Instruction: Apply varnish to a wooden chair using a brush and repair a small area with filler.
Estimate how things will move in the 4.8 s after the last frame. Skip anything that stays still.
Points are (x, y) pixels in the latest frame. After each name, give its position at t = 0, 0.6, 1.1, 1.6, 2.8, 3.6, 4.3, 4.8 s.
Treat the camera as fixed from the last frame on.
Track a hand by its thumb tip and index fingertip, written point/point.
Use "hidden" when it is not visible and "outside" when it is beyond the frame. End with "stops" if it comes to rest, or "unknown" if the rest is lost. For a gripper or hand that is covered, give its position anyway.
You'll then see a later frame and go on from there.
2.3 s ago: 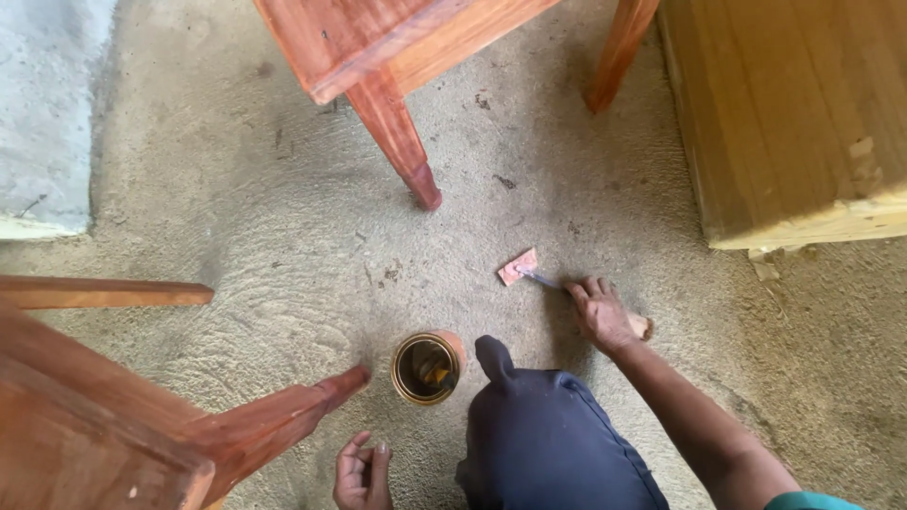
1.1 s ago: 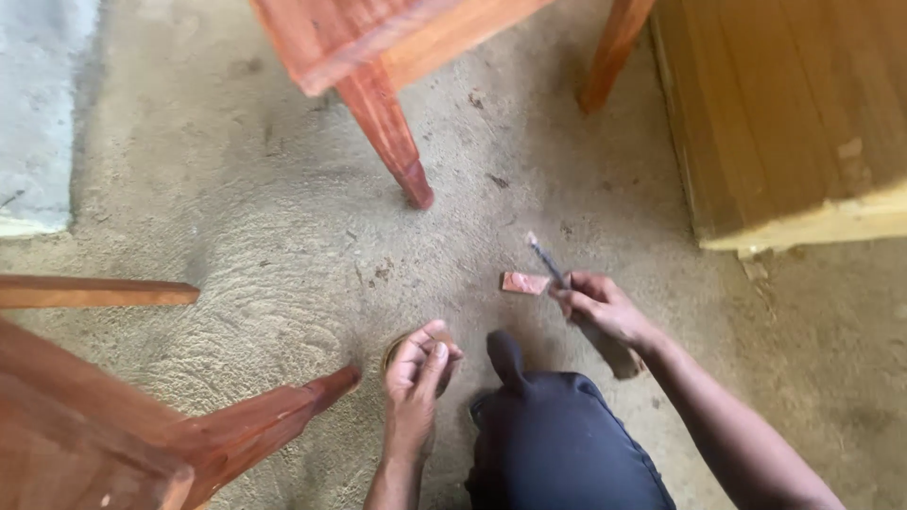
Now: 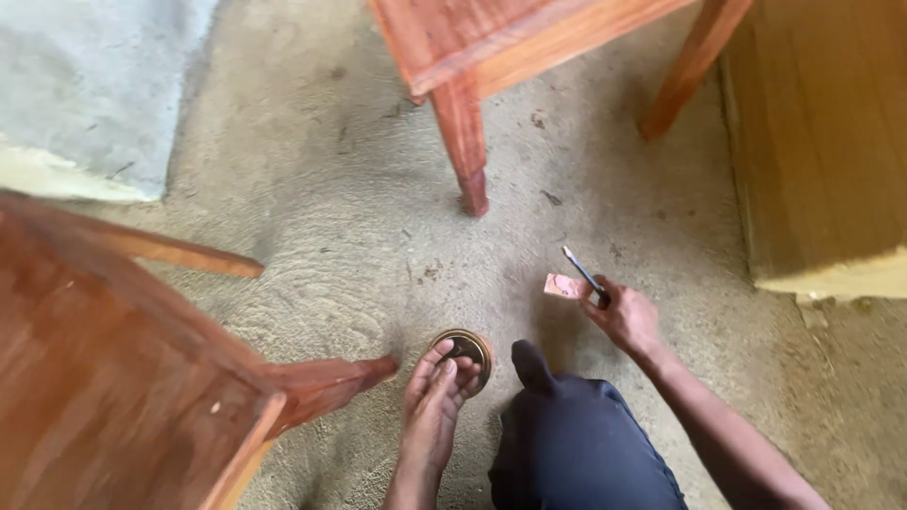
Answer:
chisel with wooden handle: (604, 296) (398, 356) outside hidden hidden hidden hidden hidden
left hand: (450, 362)/(451, 343) (228, 471)/(297, 351) unknown
right hand: (579, 300)/(590, 285) (371, 401)/(326, 339) unknown

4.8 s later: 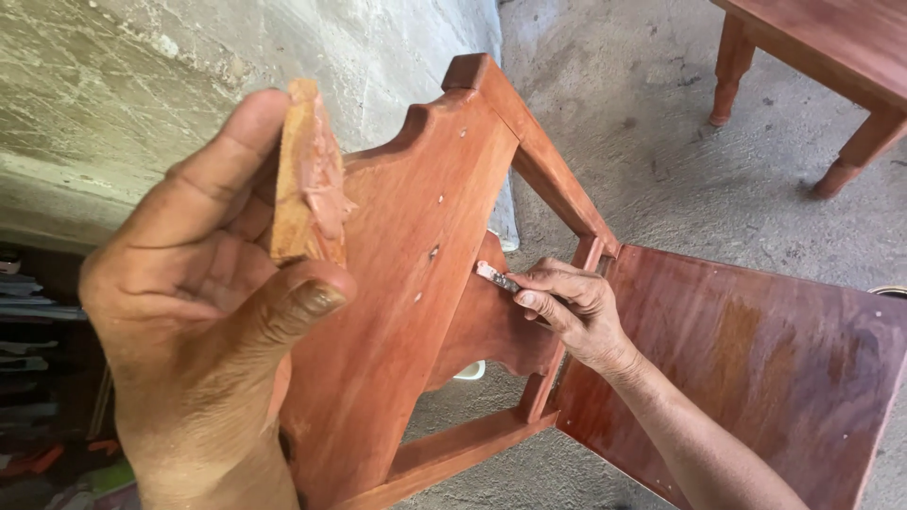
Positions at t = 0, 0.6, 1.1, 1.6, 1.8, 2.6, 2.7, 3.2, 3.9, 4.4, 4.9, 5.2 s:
chisel with wooden handle: (553, 302) (548, 299) (592, 306) (582, 303) (583, 309) (578, 298) (582, 299) (566, 285) (579, 291) (584, 293) (578, 295) (569, 301)
small wood block with pink filler: (310, 176) (316, 173) (308, 179) (321, 187) (318, 194) (316, 196) (309, 199) (319, 202) (322, 210) (322, 214) (324, 211) (323, 187)
left hand: (342, 277)/(261, 130) (343, 269)/(276, 130) (335, 279)/(266, 136) (356, 291)/(281, 134) (351, 298)/(277, 135) (347, 309)/(275, 138) (340, 305)/(270, 140) (352, 312)/(275, 141) (360, 317)/(284, 145) (352, 310)/(286, 130) (363, 317)/(287, 122) (353, 290)/(286, 129)
right hand: (522, 300)/(510, 280) (521, 297)/(511, 290) (538, 298)/(534, 279) (537, 299)/(532, 277) (540, 302)/(533, 281) (539, 293)/(534, 277) (542, 293)/(537, 275) (536, 287)/(528, 276) (543, 287)/(539, 276) (548, 291)/(540, 281) (540, 290)/(535, 278) (535, 295)/(528, 277)

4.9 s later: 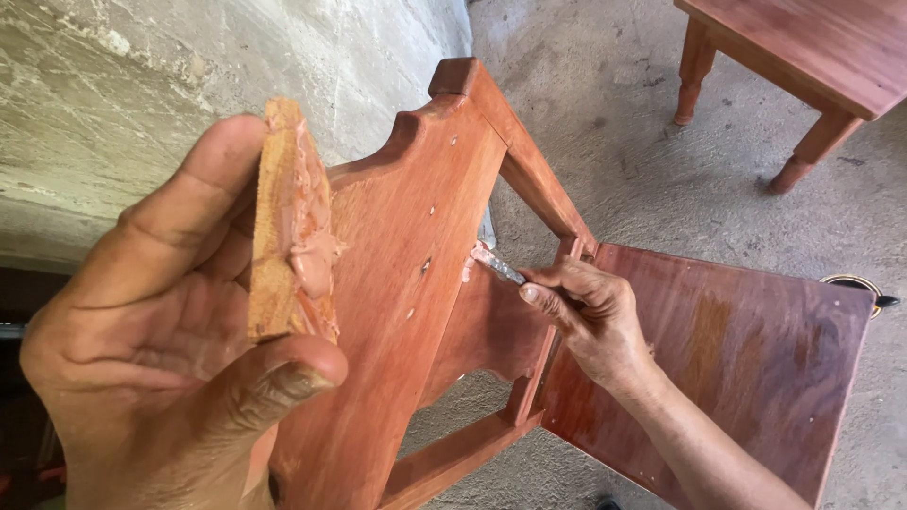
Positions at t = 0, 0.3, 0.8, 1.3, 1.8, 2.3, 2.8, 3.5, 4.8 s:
chisel with wooden handle: (567, 299) (559, 305) (561, 319) (564, 325) (564, 337) (565, 350) (564, 324) (568, 311) (579, 308)
small wood block with pink filler: (292, 224) (290, 196) (308, 171) (310, 161) (312, 157) (334, 151) (322, 168) (327, 172) (335, 178)
left hand: (344, 349)/(244, 121) (331, 317)/(244, 130) (349, 283)/(256, 120) (346, 286)/(262, 110) (352, 269)/(261, 102) (377, 271)/(284, 96) (362, 281)/(268, 106) (369, 298)/(275, 118) (372, 301)/(275, 118)
right hand: (528, 296)/(523, 283) (523, 301)/(515, 282) (523, 314)/(515, 301) (524, 320)/(517, 313) (528, 340)/(531, 336) (530, 317)/(516, 338) (525, 313)/(527, 330) (520, 310)/(521, 289) (535, 303)/(536, 284)

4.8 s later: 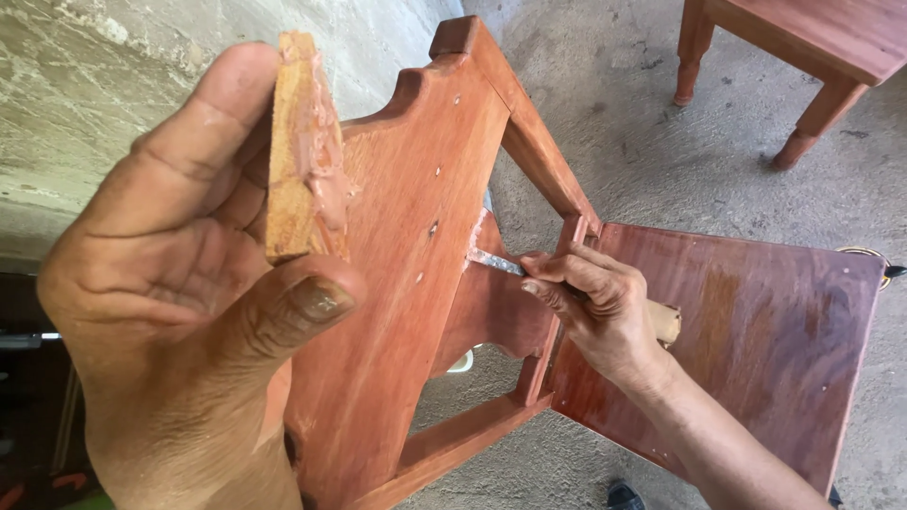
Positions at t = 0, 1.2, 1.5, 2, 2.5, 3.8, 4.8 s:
chisel with wooden handle: (572, 289) (574, 314) (554, 310) (541, 312) (541, 312) (532, 369) (537, 331)
small wood block with pink filler: (306, 150) (308, 150) (318, 126) (318, 123) (318, 123) (320, 127) (342, 149)
left hand: (346, 266)/(247, 97) (344, 259)/(256, 96) (363, 255)/(268, 67) (355, 254)/(262, 71) (362, 258)/(270, 70) (358, 265)/(261, 84) (405, 289)/(300, 74)
right hand: (529, 287)/(529, 268) (529, 311)/(529, 301) (516, 313)/(520, 312) (505, 316)/(507, 311) (505, 315)/(508, 311) (520, 322)/(498, 324) (507, 323)/(511, 307)

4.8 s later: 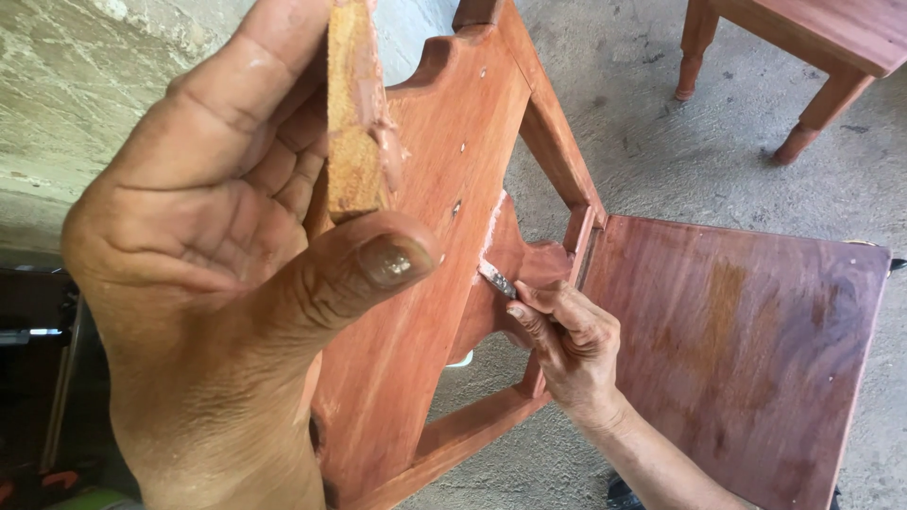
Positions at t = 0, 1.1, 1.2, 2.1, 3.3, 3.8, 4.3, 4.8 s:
chisel with wooden handle: (541, 319) (544, 333) (544, 336) (533, 345) (560, 326) (568, 334) (566, 337) (559, 342)
small wood block with pink filler: (359, 111) (347, 115) (346, 118) (334, 114) (294, 105) (302, 120) (312, 117) (333, 98)
left hand: (426, 262)/(312, 29) (409, 260)/(309, 44) (399, 258)/(299, 50) (379, 277)/(309, 49) (341, 244)/(252, 53) (346, 247)/(265, 52) (362, 250)/(285, 46) (387, 240)/(289, 36)
right hand: (511, 311)/(515, 295) (517, 329)/(520, 338) (513, 331)/(519, 341) (510, 341)/(500, 315) (515, 332)/(518, 316) (520, 332)/(518, 314) (520, 336)/(521, 322) (517, 341)/(513, 335)

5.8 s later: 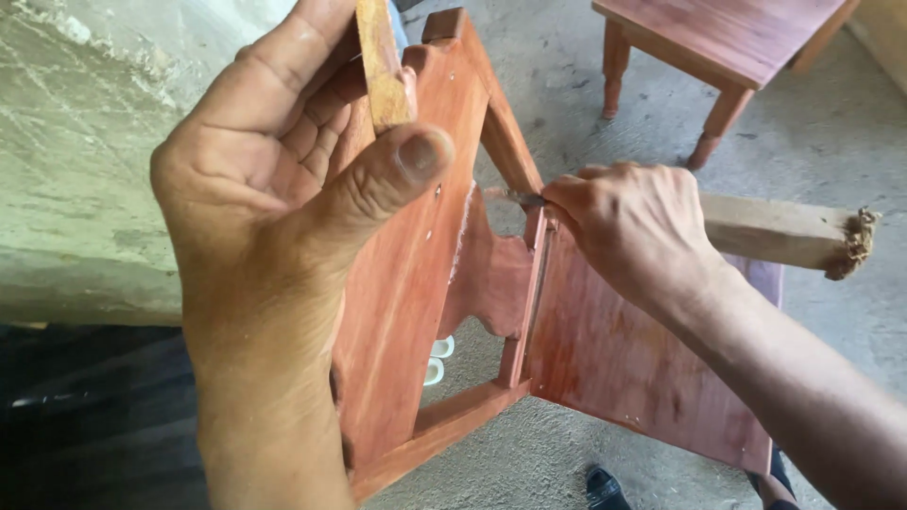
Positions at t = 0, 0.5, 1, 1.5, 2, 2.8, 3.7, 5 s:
chisel with wooden handle: (687, 222) (690, 195) (681, 202) (675, 220) (669, 264) (672, 216) (669, 226) (665, 241)
small wood block with pink filler: (384, 67) (382, 69) (387, 65) (380, 66) (369, 60) (360, 45) (383, 63) (386, 66)
left hand: (437, 164)/(362, 5) (443, 166)/(356, 4) (448, 140)/(358, 1) (444, 142)/outside (431, 139)/outside (422, 130)/(317, 2) (441, 153)/(349, 15) (445, 153)/(353, 15)
right hand: (555, 201)/(571, 205) (539, 197)/(562, 196) (537, 209)/(552, 192) (544, 220)/(551, 202) (549, 270)/(553, 254) (552, 211)/(560, 194) (549, 226)/(553, 200) (551, 237)/(552, 211)

